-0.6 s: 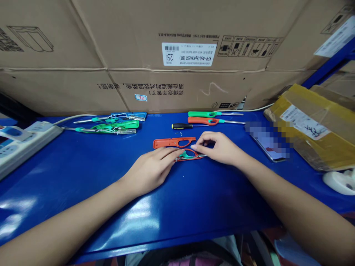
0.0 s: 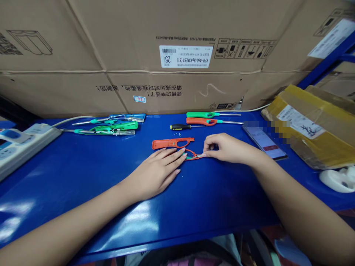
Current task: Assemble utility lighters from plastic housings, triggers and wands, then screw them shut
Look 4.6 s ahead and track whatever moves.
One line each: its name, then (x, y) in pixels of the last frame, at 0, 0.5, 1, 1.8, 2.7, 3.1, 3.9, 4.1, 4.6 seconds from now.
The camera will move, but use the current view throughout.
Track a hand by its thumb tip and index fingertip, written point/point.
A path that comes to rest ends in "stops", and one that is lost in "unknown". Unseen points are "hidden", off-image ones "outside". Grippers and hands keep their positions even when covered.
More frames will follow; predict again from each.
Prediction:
orange utility lighter body with metal wand: (188, 156) (187, 156) (185, 156) (181, 158) stops
orange housing cover half: (172, 143) (172, 143) (172, 143) (175, 142) (175, 141) (179, 149) (176, 156) stops
left hand: (179, 172)/(189, 157) (178, 172)/(187, 155) (177, 171)/(185, 160) (168, 156)/(176, 149) (164, 146)/(166, 136) (159, 151)/(168, 145) (170, 165)/(171, 156) (167, 165)/(169, 157) (165, 167)/(168, 161)
right hand: (203, 154)/(206, 156) (193, 153)/(194, 154) (194, 155)/(194, 156) (195, 147)/(194, 146) (200, 135)/(200, 137) (195, 151)/(192, 146) (192, 161)/(196, 155) (192, 161)/(194, 155) (192, 162)/(192, 154)

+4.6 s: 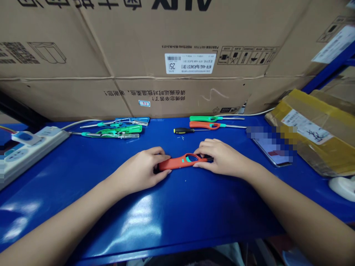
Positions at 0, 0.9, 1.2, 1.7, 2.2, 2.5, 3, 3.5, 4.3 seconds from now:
orange utility lighter body with metal wand: (183, 163) (180, 164) (181, 162) (183, 163) (183, 159) (182, 156) (182, 155) (182, 160) (186, 160)
orange housing cover half: (179, 161) (176, 162) (177, 160) (179, 160) (180, 157) (179, 155) (179, 153) (179, 159) (183, 158)
left hand: (168, 170)/(172, 164) (170, 171)/(172, 165) (174, 168)/(178, 160) (175, 168)/(178, 161) (171, 163)/(172, 159) (168, 160)/(169, 157) (168, 157)/(169, 154) (176, 158)/(173, 168) (179, 162)/(183, 158)
right hand: (195, 166)/(195, 158) (190, 167)/(182, 158) (190, 161)/(184, 158) (187, 163)/(189, 161) (193, 162)/(192, 159) (194, 158)/(197, 155) (197, 155)/(199, 152) (195, 159)/(186, 155) (193, 162)/(189, 159)

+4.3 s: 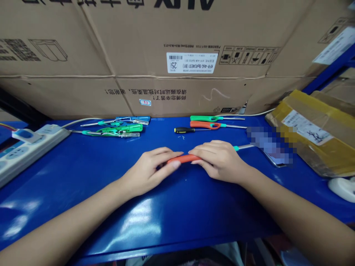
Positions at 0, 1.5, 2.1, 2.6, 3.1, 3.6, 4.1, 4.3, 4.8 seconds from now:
orange utility lighter body with metal wand: (187, 159) (187, 152) (168, 154) (171, 163) (170, 163) (173, 163) (174, 161) stops
orange housing cover half: (184, 157) (183, 151) (166, 152) (169, 161) (168, 162) (170, 162) (171, 160) stops
left hand: (180, 161)/(183, 157) (171, 160)/(173, 157) (168, 160)/(158, 164) (172, 168)/(161, 173) (173, 169)/(160, 175) (176, 169)/(173, 168) (174, 169)/(180, 151) (175, 170)/(180, 154) (173, 168)/(178, 151)
right hand: (193, 161)/(189, 158) (202, 152)/(203, 152) (204, 147)/(202, 146) (196, 159)/(194, 158) (195, 160)/(193, 159) (197, 161)/(194, 159) (198, 157)/(195, 157) (198, 158)/(195, 158) (198, 156)/(195, 154)

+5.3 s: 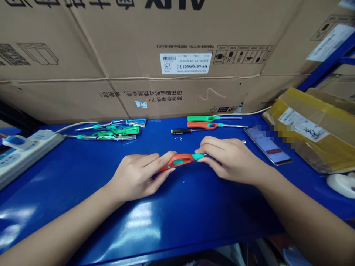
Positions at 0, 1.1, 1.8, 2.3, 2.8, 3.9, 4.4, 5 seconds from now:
orange utility lighter body with metal wand: (175, 162) (177, 159) (185, 152) (185, 156) (189, 162) stops
black and yellow screwdriver: (185, 132) (185, 132) (185, 132) (185, 132) (185, 132) (228, 108) (199, 136) (205, 132)
left hand: (170, 169)/(174, 154) (173, 158)/(172, 165) (163, 143)/(170, 161) (170, 152)/(172, 154) (177, 170)/(176, 162) (180, 132)/(179, 126) (174, 165)/(172, 166) (170, 158)/(171, 155)
right hand: (201, 158)/(198, 155) (201, 152)/(199, 153) (210, 145)/(208, 145) (207, 154)/(206, 154) (206, 156)/(202, 150) (229, 108)/(231, 106) (202, 132)/(203, 130) (210, 128)/(209, 128)

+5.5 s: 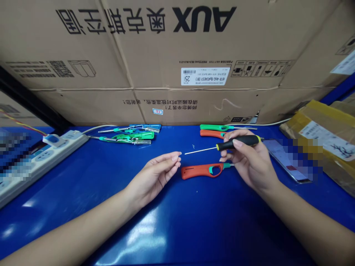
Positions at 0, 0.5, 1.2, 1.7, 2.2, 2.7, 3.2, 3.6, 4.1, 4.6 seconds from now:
orange utility lighter body with metal wand: (205, 171) (205, 171) (205, 171) (205, 171) (205, 171) (205, 171) (204, 170) (212, 174) stops
black and yellow screwdriver: (228, 145) (229, 163) (229, 166) (228, 166) (225, 163) (223, 161) (242, 139) (242, 130) (219, 141) (211, 153)
small silver screw: (180, 155) (183, 160) (183, 161) (183, 161) (182, 159) (183, 158) (193, 145) (194, 145) (191, 177) (189, 179)
left hand: (176, 159)/(177, 152) (178, 162)/(176, 155) (179, 160)/(177, 154) (179, 161)/(177, 155) (179, 160)/(175, 155) (176, 159)/(177, 153) (187, 176)/(185, 156) (193, 187)/(196, 167) stops
right hand: (232, 141)/(232, 139) (231, 162)/(231, 159) (228, 168)/(229, 162) (228, 169)/(229, 165) (221, 167)/(224, 160) (218, 165)/(223, 156) (242, 135)/(250, 130) (247, 128)/(255, 118) (215, 137)/(219, 119) (207, 155)/(210, 136)

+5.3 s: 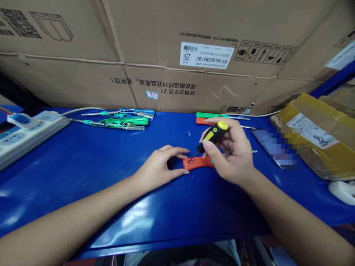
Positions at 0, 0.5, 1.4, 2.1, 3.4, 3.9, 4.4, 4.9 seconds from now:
black and yellow screwdriver: (207, 141) (206, 142) (203, 141) stops
right hand: (202, 145)/(206, 124) (202, 146)/(204, 125) (203, 149)/(210, 122) (208, 141)/(210, 122) (207, 142)/(201, 123) (203, 143)/(200, 124) (201, 145)/(200, 131) (209, 138)/(201, 129)

